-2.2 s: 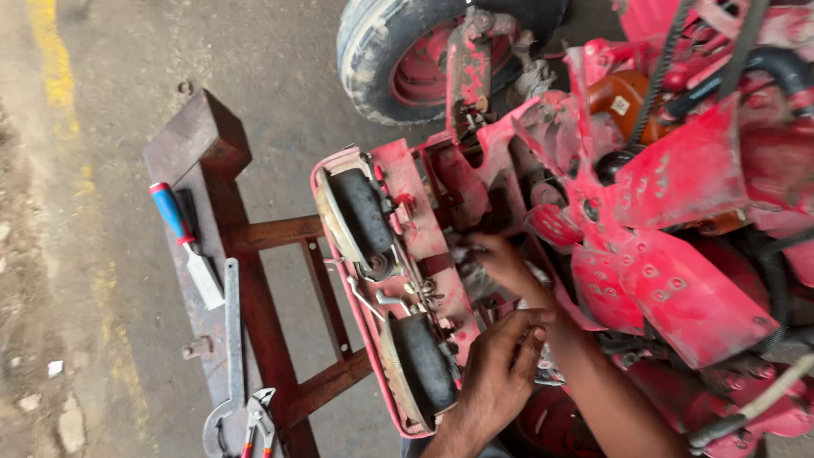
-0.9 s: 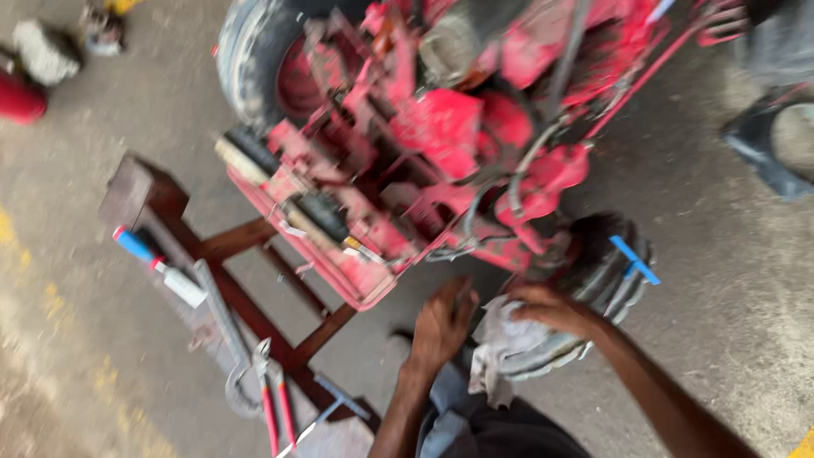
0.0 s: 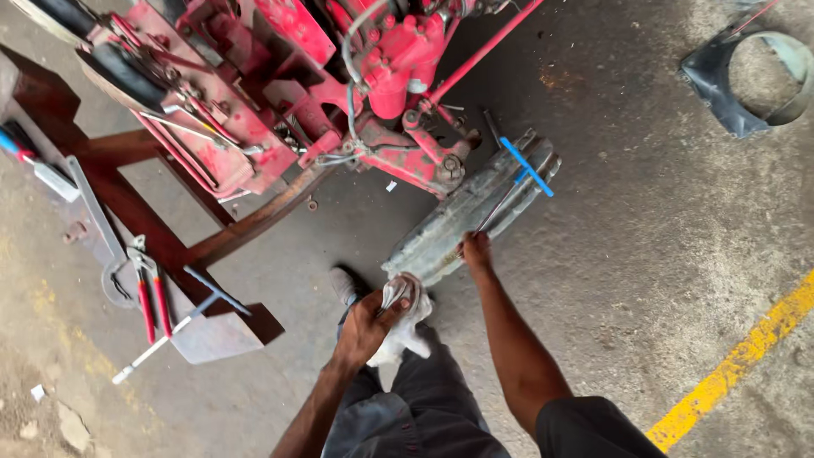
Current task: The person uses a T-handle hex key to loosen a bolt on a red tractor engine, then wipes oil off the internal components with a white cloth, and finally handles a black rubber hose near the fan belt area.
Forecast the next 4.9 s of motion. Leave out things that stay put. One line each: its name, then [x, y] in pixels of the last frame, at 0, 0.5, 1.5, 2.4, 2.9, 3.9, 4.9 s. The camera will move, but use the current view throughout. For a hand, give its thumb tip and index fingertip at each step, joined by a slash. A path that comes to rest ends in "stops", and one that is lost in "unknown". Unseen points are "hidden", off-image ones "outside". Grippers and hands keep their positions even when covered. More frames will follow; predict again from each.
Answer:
white cloth: [403, 323] [432, 282] [199, 362] [141, 238] [84, 202] hidden outside
bright blue T-handle wrench: [511, 191] [467, 187] [128, 334] [67, 190] [40, 130] outside outside
dark-handled T socket wrench: [172, 333] [172, 333] [249, 229] [143, 202] [130, 162] [87, 74] [90, 65]
red-handled pliers: [147, 282] [147, 282] [147, 282] [147, 282] [220, 159] outside outside
left hand: [404, 301]/[393, 308] [422, 253]/[417, 239] [176, 339]/[190, 333] [117, 207]/[130, 206] [82, 163]/[90, 167] [16, 64]/[38, 76] outside/[4, 51]
right hand: [463, 224]/[462, 231] [462, 254]/[460, 257] [276, 206]/[276, 204] [162, 214]/[168, 213] [241, 182]/[266, 165] [18, 96]/[49, 86] [167, 76]/[177, 68]

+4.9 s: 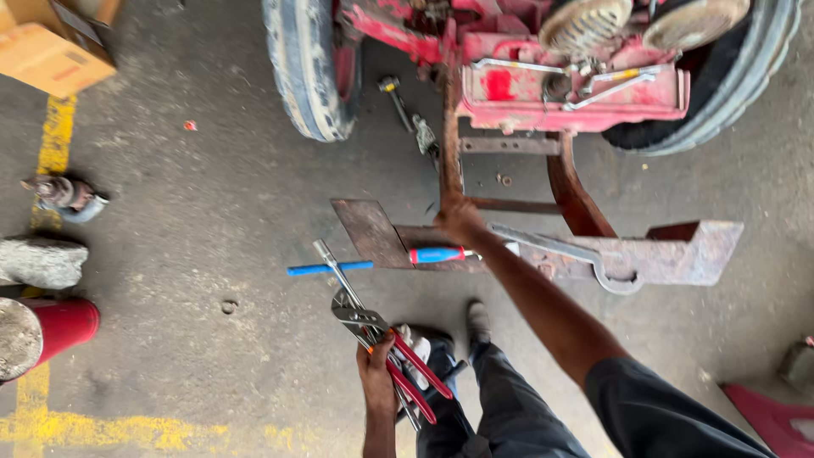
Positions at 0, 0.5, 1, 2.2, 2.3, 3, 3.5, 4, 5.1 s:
white cloth: [415, 354] [424, 353] [428, 362] hidden hidden hidden hidden hidden outside
bright blue T-handle wrench: [346, 290] [363, 284] [354, 290] outside outside outside outside [118, 14] outside
dark-handled T socket wrench: [348, 290] [364, 283] [353, 285] [43, 109] [8, 64] outside [154, 16] [155, 30] hidden
red-handled pliers: [388, 350] [400, 344] [402, 343] [74, 169] [45, 123] outside outside outside outside
large flat steel spanner: [562, 252] [523, 240] [517, 215] [374, 85] [352, 64] outside [208, 12] [193, 47] [205, 48]
chisel with blue and red handle: [455, 254] [455, 254] [455, 254] [316, 67] [291, 40] outside outside outside outside
left hand: [387, 335]/[390, 333] [399, 330]/[402, 325] [394, 328]/[392, 321] [100, 167]/[115, 168] [67, 114]/[80, 115] outside [163, 11]/[160, 20] [152, 25]/[144, 39] outside
right hand: [433, 223]/[438, 206] [532, 250]/[537, 239] [506, 213]/[513, 195] [350, 98]/[374, 105] [326, 75]/[345, 80] outside outside [181, 18]/[176, 15] outside

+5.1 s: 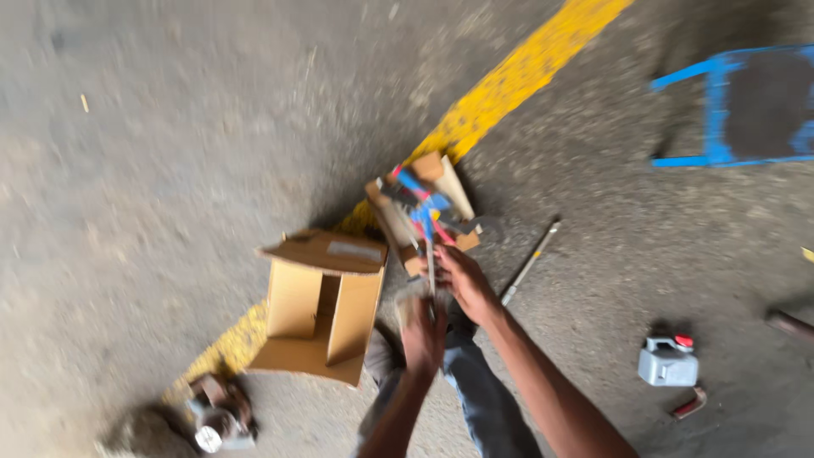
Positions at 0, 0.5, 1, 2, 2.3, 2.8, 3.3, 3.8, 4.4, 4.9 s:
white cloth: [412, 303] [477, 391] outside outside outside outside outside outside outside outside
bright blue T-handle wrench: [430, 252] outside outside outside outside outside stops
left hand: [442, 306]/[433, 302] [488, 401]/[482, 387] outside outside outside outside outside outside outside outside
right hand: [446, 250]/[430, 253] outside outside outside outside outside outside outside outside outside

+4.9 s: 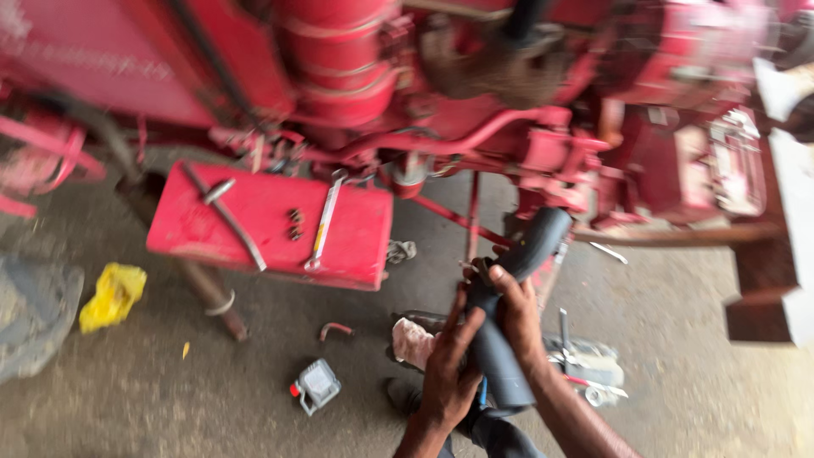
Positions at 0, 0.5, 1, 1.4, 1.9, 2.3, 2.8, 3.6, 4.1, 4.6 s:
white cloth: [412, 342] [566, 393] outside outside outside [702, 290] [612, 239] [573, 238] [598, 248] [624, 258]
black rubber hose: [490, 299] outside outside outside outside outside [657, 170] [629, 158] [651, 165] [675, 160]
left hand: [489, 361]/[474, 314] [676, 366]/[647, 317] outside outside outside [788, 238]/[722, 197] [609, 202]/[576, 190] [563, 193]/[545, 175] [604, 213]/[579, 204] [645, 217]/[638, 217]
right hand: [493, 275]/[494, 254] [694, 395]/[682, 328] outside outside outside [754, 220]/[719, 186] [596, 176]/[586, 166] [578, 158]/[581, 147] [590, 167]/[588, 156] [591, 163]/[592, 158]

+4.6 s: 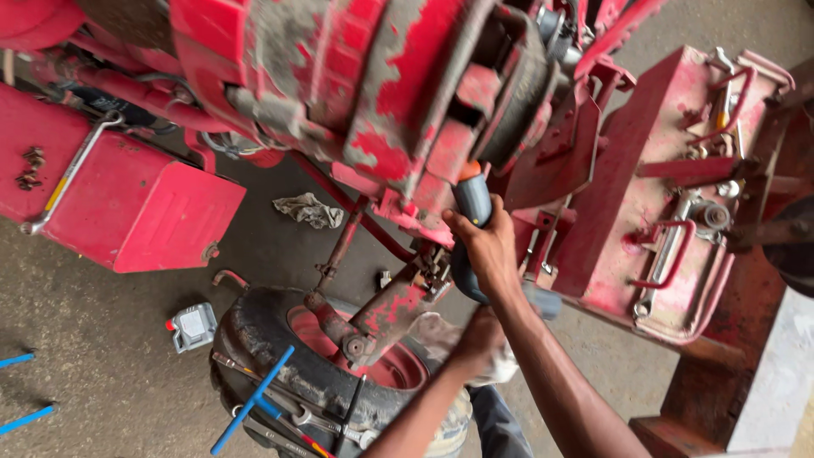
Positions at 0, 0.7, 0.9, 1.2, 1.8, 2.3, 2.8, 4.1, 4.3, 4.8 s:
white cloth: [473, 350] [375, 196] [363, 195] [348, 194] [322, 193] [326, 180] [318, 181] hidden hidden [331, 191]
black rubber hose: [473, 261] [484, 257] [493, 267] [500, 257] [486, 243] [477, 245] [463, 252] [496, 248] [498, 249] [465, 236]
left hand: [525, 314]/[530, 309] [420, 204]/[377, 168] [435, 191]/[419, 168] [431, 178]/[418, 154] [407, 171]/[390, 145] [427, 176]/[405, 166] [423, 172]/[402, 141] [435, 175]/[419, 142] [439, 172]/[420, 140] [456, 161]/[431, 128]
right hand: [447, 212]/[467, 207] [460, 208]/[484, 191] [461, 198]/[487, 186] [454, 199]/[466, 192] [447, 206]/[485, 183] [439, 214]/[466, 210] [444, 216]/[468, 217] [471, 188]/[468, 206] [468, 194]/[466, 205] [439, 212]/[457, 215]

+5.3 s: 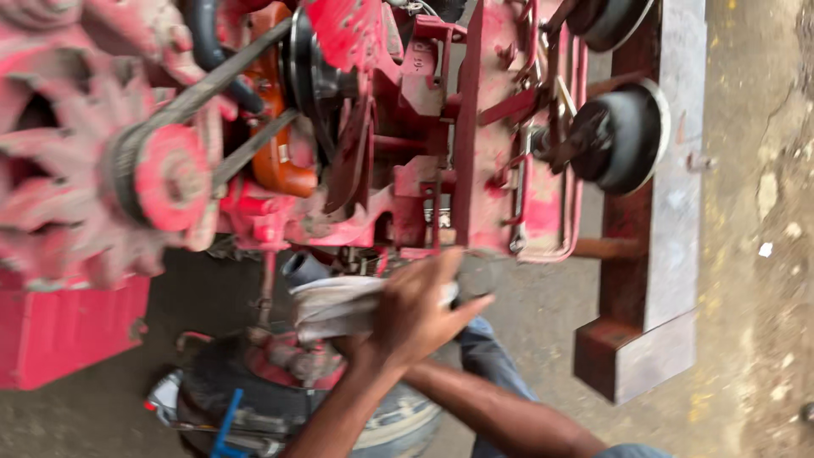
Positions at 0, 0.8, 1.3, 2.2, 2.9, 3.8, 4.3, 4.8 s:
white cloth: [346, 308] [464, 214] [420, 195] stops
black rubber hose: [305, 271] [379, 355] [404, 276] [338, 284] [364, 266] [373, 276] [366, 275] [363, 261]
left hand: [480, 307]/[453, 258] [429, 178]/[443, 177] [411, 300]/[372, 289] [355, 269]/[343, 259] [366, 250]/[357, 245] [352, 258]/[352, 253] [359, 247]/[340, 248] [358, 236]/[333, 240]
right hand: [333, 345]/[337, 319] [387, 358]/[392, 363] [413, 287]/[403, 285] [326, 255]/[343, 244] [327, 253]/[340, 226] [345, 247]/[343, 232] [321, 239]/[321, 217] [386, 265]/[369, 237]

